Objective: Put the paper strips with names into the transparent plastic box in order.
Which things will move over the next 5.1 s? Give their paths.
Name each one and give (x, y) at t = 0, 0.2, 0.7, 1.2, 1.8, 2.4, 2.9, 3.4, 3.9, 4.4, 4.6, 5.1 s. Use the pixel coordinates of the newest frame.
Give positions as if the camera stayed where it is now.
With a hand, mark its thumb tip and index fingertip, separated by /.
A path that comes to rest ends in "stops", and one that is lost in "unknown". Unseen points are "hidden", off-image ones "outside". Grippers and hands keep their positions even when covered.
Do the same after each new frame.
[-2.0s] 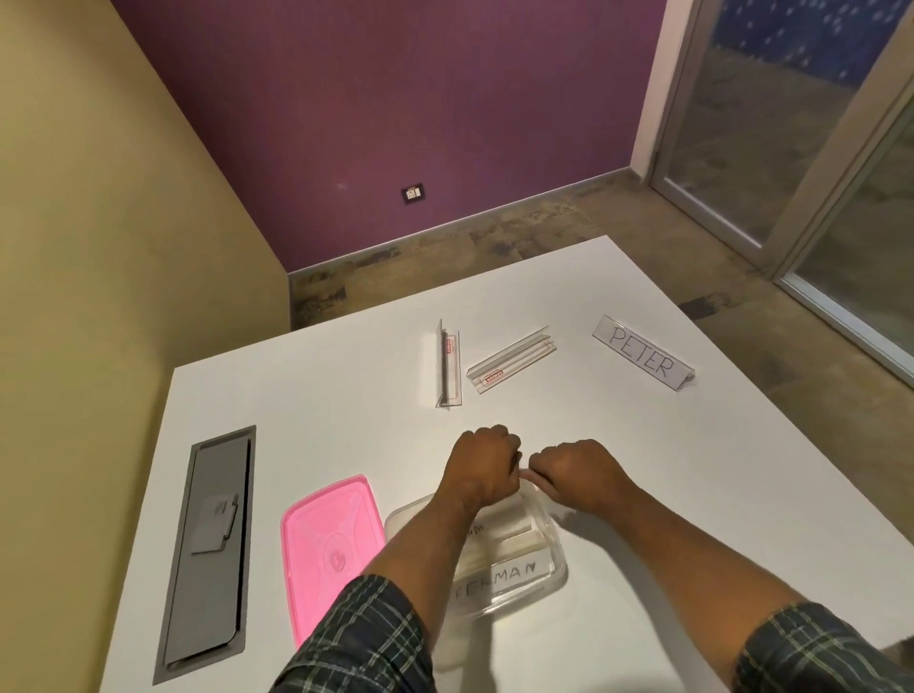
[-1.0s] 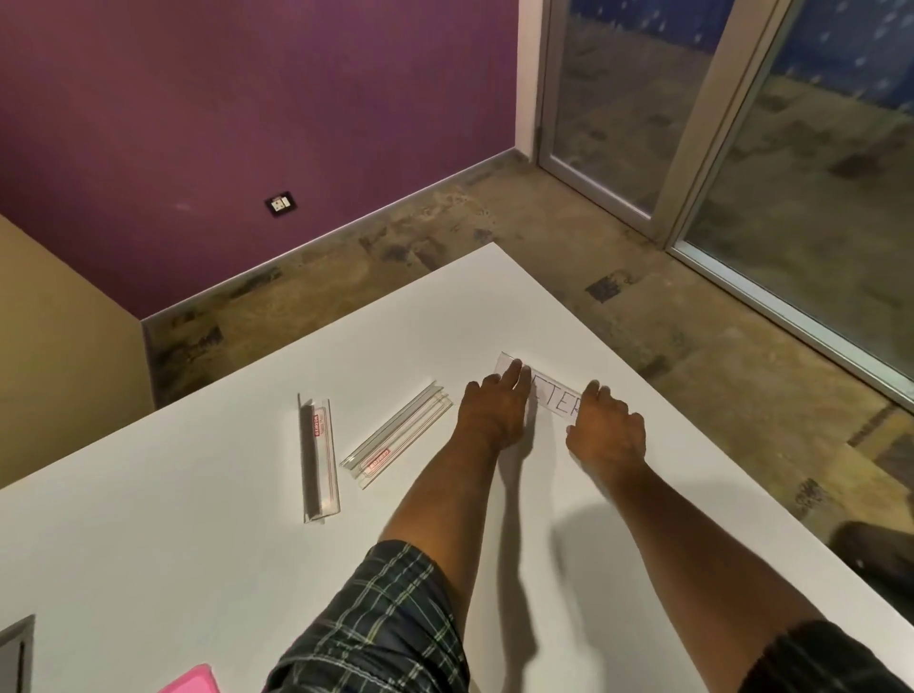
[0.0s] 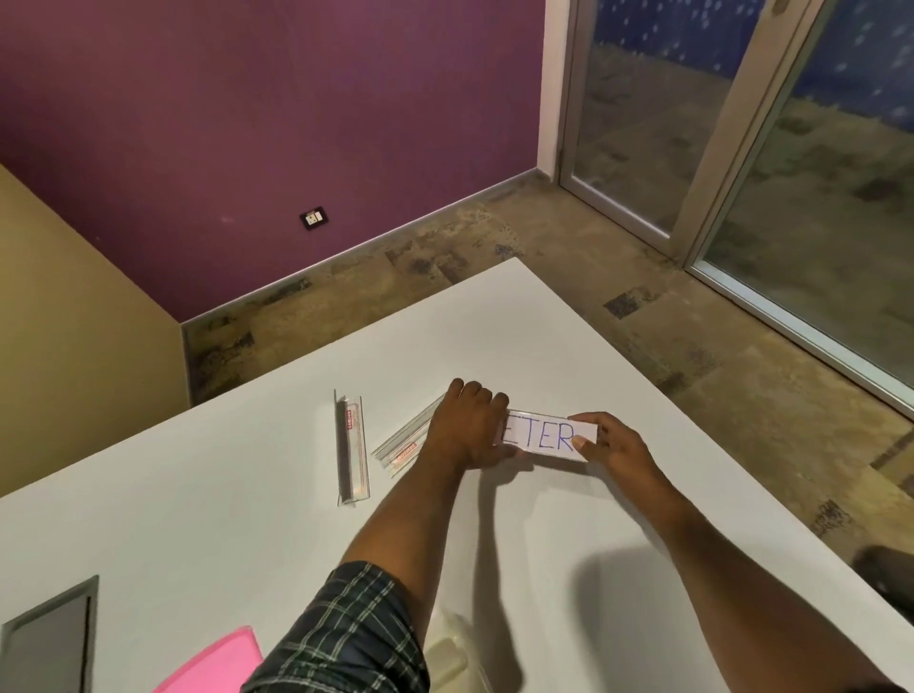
PETER name plate: (540, 433) (515, 462) (406, 680) outside outside stops
BATMAN name plate: (411, 436) (411, 436) (411, 436) (411, 436) (411, 436) (411, 436) (411, 436) (417, 429) (420, 439) (416, 439) (399, 446) (401, 564)
left hand: (514, 449)/(489, 412) (505, 490)/(454, 460) outside outside outside outside (362, 532)/(361, 521) (399, 469)/(370, 426) (410, 444)/(391, 447) (398, 438)/(387, 445) (378, 423)/(387, 444) (399, 576)/(402, 594)
right hand: (572, 444)/(570, 426) (559, 466)/(552, 456) (472, 684)/(454, 629) outside/(428, 686) outside outside/(416, 685) (408, 501)/(391, 481) (421, 437)/(404, 406) (441, 432)/(437, 430) (453, 436)/(437, 438) (430, 441)/(423, 435) (392, 562)/(406, 539)

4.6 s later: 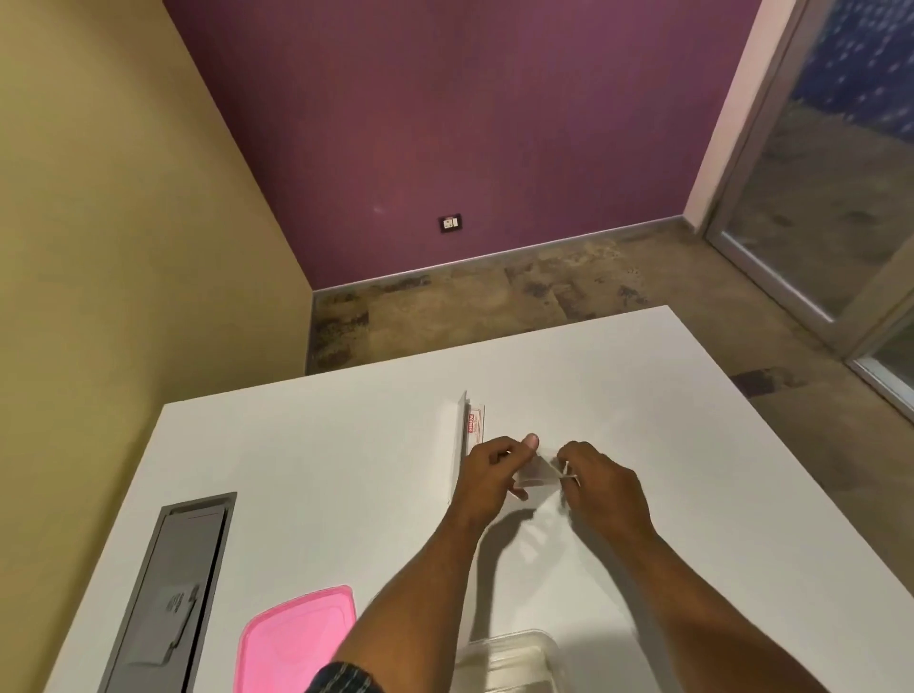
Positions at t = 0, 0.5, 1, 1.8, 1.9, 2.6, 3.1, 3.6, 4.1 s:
BATMAN name plate: (543, 470) (543, 593) (508, 649) outside outside outside outside outside outside
left hand: (538, 443)/(537, 465) (551, 607)/(540, 625) outside/(492, 673) outside/(446, 677) outside/(446, 678) outside/(443, 686) outside (442, 544)/(434, 521) (465, 500)/(470, 500)
right hand: (570, 474)/(566, 467) (536, 588)/(546, 568) (589, 683)/(561, 625) outside/(525, 661) outside/(525, 666) outside (524, 686)/outside (473, 554)/(472, 535) (462, 494)/(456, 499)

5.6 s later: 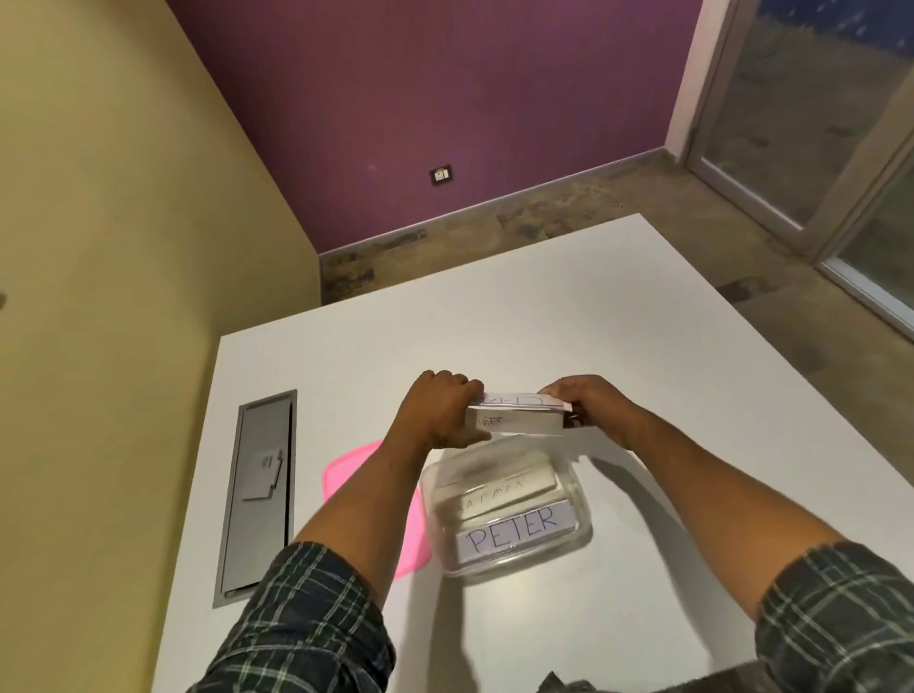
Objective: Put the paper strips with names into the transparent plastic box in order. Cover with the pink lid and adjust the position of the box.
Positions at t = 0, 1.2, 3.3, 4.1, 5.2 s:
TIGER name plate: (514, 414) (503, 532) stops
pink plastic lid: (360, 493) (360, 493) (382, 509) (361, 450) (488, 412)
left hand: (490, 434)/(475, 401) (480, 544)/(478, 517) (355, 553)/(345, 563) (287, 478)/(299, 467) (488, 477)/(473, 444)
right hand: (555, 393)/(541, 401) (535, 533)/(515, 507) (377, 524)/(375, 510) (379, 486)/(375, 478) (566, 413)/(557, 397)

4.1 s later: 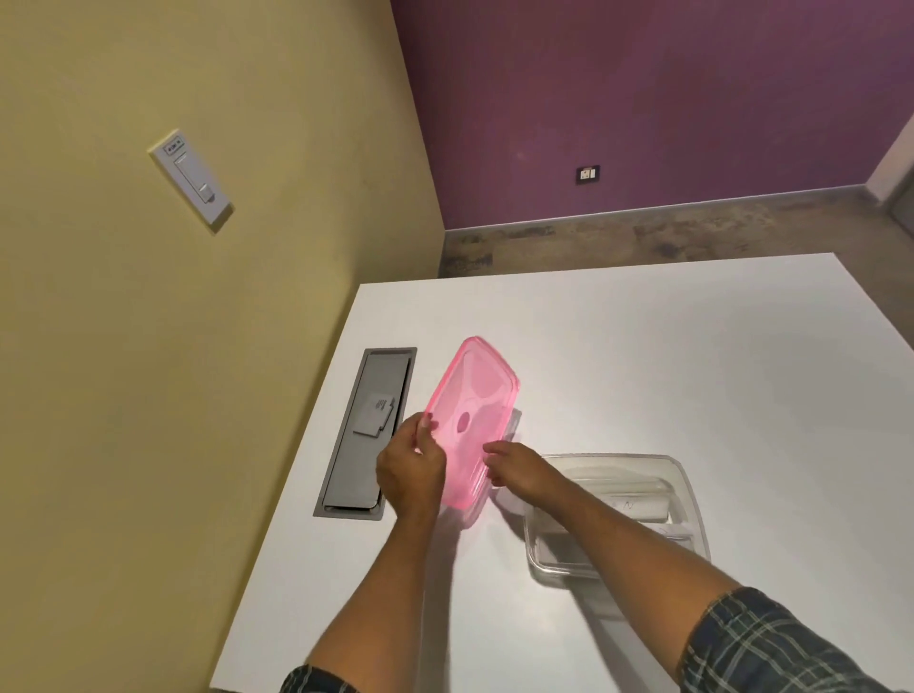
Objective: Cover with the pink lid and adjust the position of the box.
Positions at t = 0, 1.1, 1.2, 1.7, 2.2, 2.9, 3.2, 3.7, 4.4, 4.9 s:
pink plastic lid: (467, 421) (619, 430) (620, 444) (613, 509) stops
transparent plastic box: (620, 514) (620, 514) (620, 514) (620, 514) (620, 514) (614, 533) (614, 531) stops
left hand: (418, 424)/(429, 417) (618, 486)/(607, 448) (595, 464)/(561, 424) (543, 496)/(530, 492) (540, 480)/(527, 479) (553, 514)/(537, 511) (553, 566)/(544, 538) (548, 561)/(536, 532) (548, 559)/(540, 530) (555, 491)/(542, 498)
right hand: (491, 460)/(485, 451) (713, 449)/(703, 429) (714, 462)/(707, 438) (695, 512)/(693, 492) (685, 507)/(702, 510) (683, 566)/(718, 566) (683, 559)/(711, 568) (680, 552)/(699, 581) (669, 459)/(692, 491) (667, 461)/(670, 468)

